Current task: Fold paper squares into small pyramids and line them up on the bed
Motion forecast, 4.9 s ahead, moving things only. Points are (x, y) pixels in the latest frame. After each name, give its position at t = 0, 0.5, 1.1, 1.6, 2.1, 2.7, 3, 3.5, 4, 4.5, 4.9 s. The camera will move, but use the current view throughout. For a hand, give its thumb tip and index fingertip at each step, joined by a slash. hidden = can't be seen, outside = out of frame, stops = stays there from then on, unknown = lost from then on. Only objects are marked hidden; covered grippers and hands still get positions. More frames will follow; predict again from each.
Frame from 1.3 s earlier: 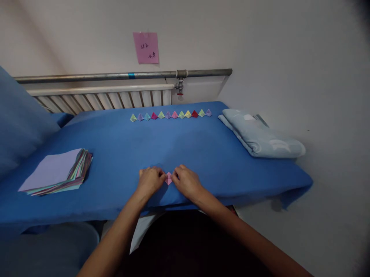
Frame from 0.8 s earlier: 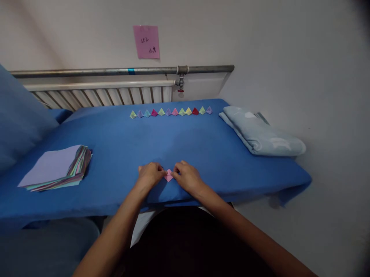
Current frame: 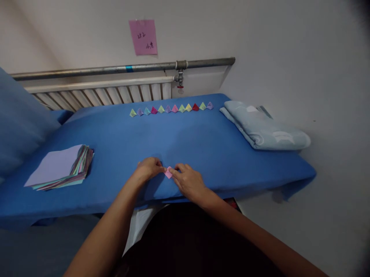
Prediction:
left hand: (165, 169)/(161, 170) (164, 171)/(157, 171) (167, 170)/(160, 170) (167, 171)/(161, 170) (166, 171)/(160, 169) (167, 171)/(160, 169) (166, 170)/(161, 168) (166, 170)/(173, 170) (162, 177)/(165, 174) (175, 168)/(166, 167) (178, 174)/(173, 168)
right hand: (174, 176)/(168, 169) (175, 176)/(168, 170) (175, 175)/(167, 169) (177, 178)/(170, 173) (177, 178)/(171, 172) (175, 179)/(168, 171) (176, 179)/(170, 173) (182, 174)/(176, 169) (182, 174)/(177, 170) (173, 175)/(173, 171) (175, 172)/(177, 175)

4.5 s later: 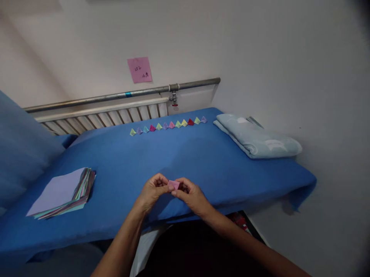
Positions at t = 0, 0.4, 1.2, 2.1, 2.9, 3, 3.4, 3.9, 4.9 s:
left hand: (174, 185)/(166, 184) (177, 190)/(172, 184) (172, 188)/(174, 193) (173, 194)/(176, 192) (173, 187)/(171, 192) (173, 187)/(171, 191) (173, 186)/(172, 191) (173, 186)/(170, 191) (169, 199)/(177, 189)
right hand: (173, 192)/(173, 187) (174, 189)/(177, 191) (178, 189)/(175, 190) (181, 193)/(177, 193) (178, 186)/(180, 192) (179, 186)/(180, 191) (178, 185)/(181, 190) (178, 185)/(181, 190) (182, 185)/(181, 189)

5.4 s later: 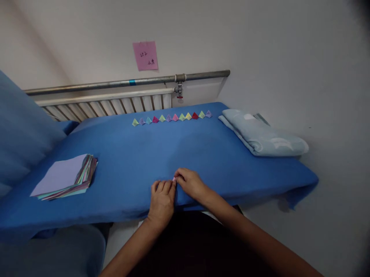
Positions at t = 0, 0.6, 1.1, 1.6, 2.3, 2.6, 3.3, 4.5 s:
left hand: (169, 191)/(176, 181) (167, 192)/(172, 182) (167, 193)/(174, 183) (168, 193)/(174, 182) (167, 193)/(174, 183) (167, 193)/(173, 182) (164, 186)/(169, 179) (174, 184)/(173, 182)
right hand: (176, 178)/(174, 180) (175, 179)/(174, 180) (175, 179)/(173, 181) (175, 180)/(173, 180) (176, 180)/(173, 180) (177, 180)/(175, 180) (184, 177)/(180, 175) (176, 186)/(173, 177)

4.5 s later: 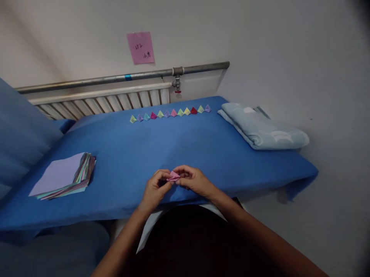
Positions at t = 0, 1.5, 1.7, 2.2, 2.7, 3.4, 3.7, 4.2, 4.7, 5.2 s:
folded pink paper: (173, 177) (173, 180) (172, 177) (168, 180) stops
left hand: (173, 180)/(172, 178) (174, 178)/(172, 178) (173, 180)/(172, 173) (166, 183)/(168, 175) (168, 181)/(168, 180) (167, 181)/(168, 183) (167, 180)/(167, 182) (164, 179)/(165, 182) (159, 179)/(160, 181) (168, 181)/(166, 179)
right hand: (176, 181)/(172, 173) (174, 179)/(175, 179) (176, 179)/(174, 176) (177, 177)/(173, 179) (170, 180)/(166, 181) (171, 181)/(166, 182) (171, 181)/(166, 183) (172, 180)/(168, 183) (175, 180)/(170, 182) (175, 179)/(171, 183)

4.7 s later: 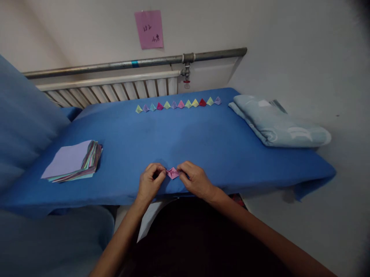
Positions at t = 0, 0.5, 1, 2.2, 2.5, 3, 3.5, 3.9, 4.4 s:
left hand: (165, 170)/(166, 172) (174, 172)/(172, 171) (171, 172)/(172, 172) (173, 170)/(176, 166) (174, 169)/(175, 163) (172, 168)/(177, 166) (174, 166)/(176, 166) (174, 167)/(176, 168) (173, 168)/(174, 169)
right hand: (182, 172)/(177, 174) (181, 172)/(178, 175) (185, 173)/(181, 178) (178, 168)/(172, 164) (178, 167)/(177, 171) stops

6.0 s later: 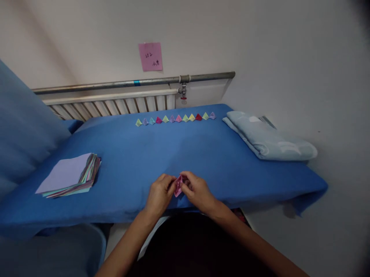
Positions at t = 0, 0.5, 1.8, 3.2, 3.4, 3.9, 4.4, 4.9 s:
folded pink paper: (179, 185) (180, 185) (174, 143) stops
left hand: (175, 182)/(179, 181) (176, 179)/(178, 181) (171, 141)/(171, 141) (168, 146)/(175, 144) (169, 146)/(174, 145) (171, 146)/(174, 145) (170, 146)/(174, 145) (165, 143)/(170, 141)
right hand: (182, 183)/(177, 178) (181, 178)/(177, 182) (176, 140)/(176, 144) (180, 147)/(175, 147) (180, 147)/(175, 147) (181, 146)/(175, 148) (180, 146)/(175, 148) (184, 140)/(178, 140)

